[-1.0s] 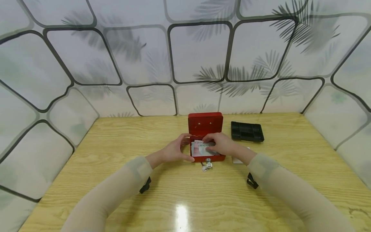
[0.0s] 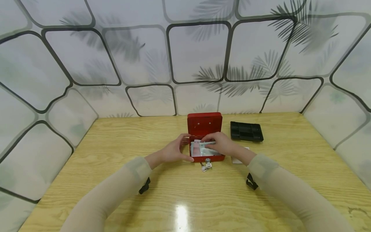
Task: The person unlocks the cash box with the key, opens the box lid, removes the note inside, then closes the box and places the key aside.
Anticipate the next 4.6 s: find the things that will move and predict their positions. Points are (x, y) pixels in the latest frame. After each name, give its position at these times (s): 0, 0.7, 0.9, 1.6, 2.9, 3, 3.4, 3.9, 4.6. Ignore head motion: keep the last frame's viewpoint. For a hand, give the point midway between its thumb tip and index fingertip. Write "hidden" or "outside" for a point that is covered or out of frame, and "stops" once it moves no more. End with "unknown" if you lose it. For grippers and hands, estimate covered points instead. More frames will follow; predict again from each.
pale green paper note: (210, 149) (217, 140) (225, 139) (264, 148) (268, 156) stops
right hand: (203, 145) (211, 130) (220, 128) (257, 135) (260, 147) (259, 144) (232, 139) (206, 143) (201, 146)

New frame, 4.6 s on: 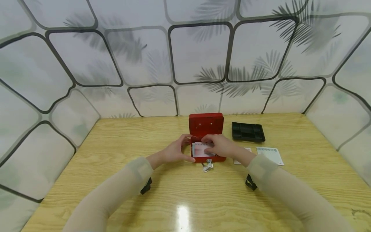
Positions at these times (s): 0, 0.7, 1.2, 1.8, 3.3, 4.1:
pink paper note: (203, 150) (204, 149) (204, 149) (204, 146) (269, 141) (294, 150)
right hand: (202, 147) (202, 144) (201, 144) (202, 137) (266, 131) (289, 138)

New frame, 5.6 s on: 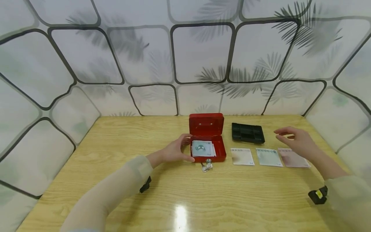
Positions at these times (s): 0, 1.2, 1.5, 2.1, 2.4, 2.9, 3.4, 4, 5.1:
light blue note with teal cartoon: (203, 148) (203, 148) (203, 149) (204, 150) (203, 151) (203, 150) (204, 149) (206, 147) (242, 149)
right hand: (274, 134) (205, 141) (204, 142) (202, 144) (202, 145) (203, 144) (203, 145) (204, 139) (242, 139)

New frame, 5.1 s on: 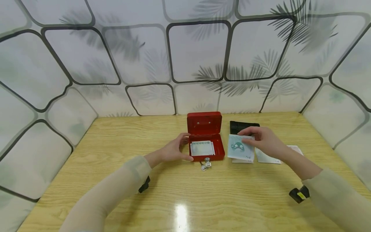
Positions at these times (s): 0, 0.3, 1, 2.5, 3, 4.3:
light blue note with teal cartoon: (241, 148) (250, 157) (245, 173) stops
right hand: (240, 137) (248, 147) (240, 165) (219, 144) (204, 142) (199, 145)

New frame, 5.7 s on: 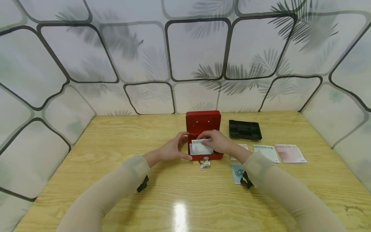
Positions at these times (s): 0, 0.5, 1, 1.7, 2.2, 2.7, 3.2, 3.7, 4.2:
pale green paper note: (202, 147) (204, 143) (219, 140) (264, 155) (274, 171) (272, 174) (273, 176) (277, 171) (277, 171)
right hand: (199, 141) (201, 135) (217, 130) (260, 143) (269, 158) (265, 165) (266, 166) (250, 153) (224, 146)

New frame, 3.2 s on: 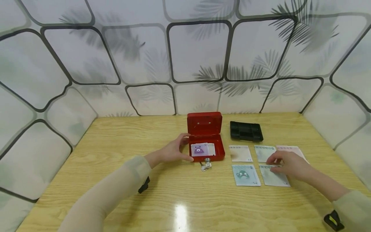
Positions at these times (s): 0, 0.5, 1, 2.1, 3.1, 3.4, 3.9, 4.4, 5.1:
purple note with bear cartoon: (201, 150) (201, 150) (201, 150) (201, 150) (202, 150) (203, 149) (203, 149) (202, 148) (205, 142)
right hand: (267, 168) (252, 154) (225, 147) (201, 144) (200, 147) (201, 145) (201, 143) (200, 142) (205, 136)

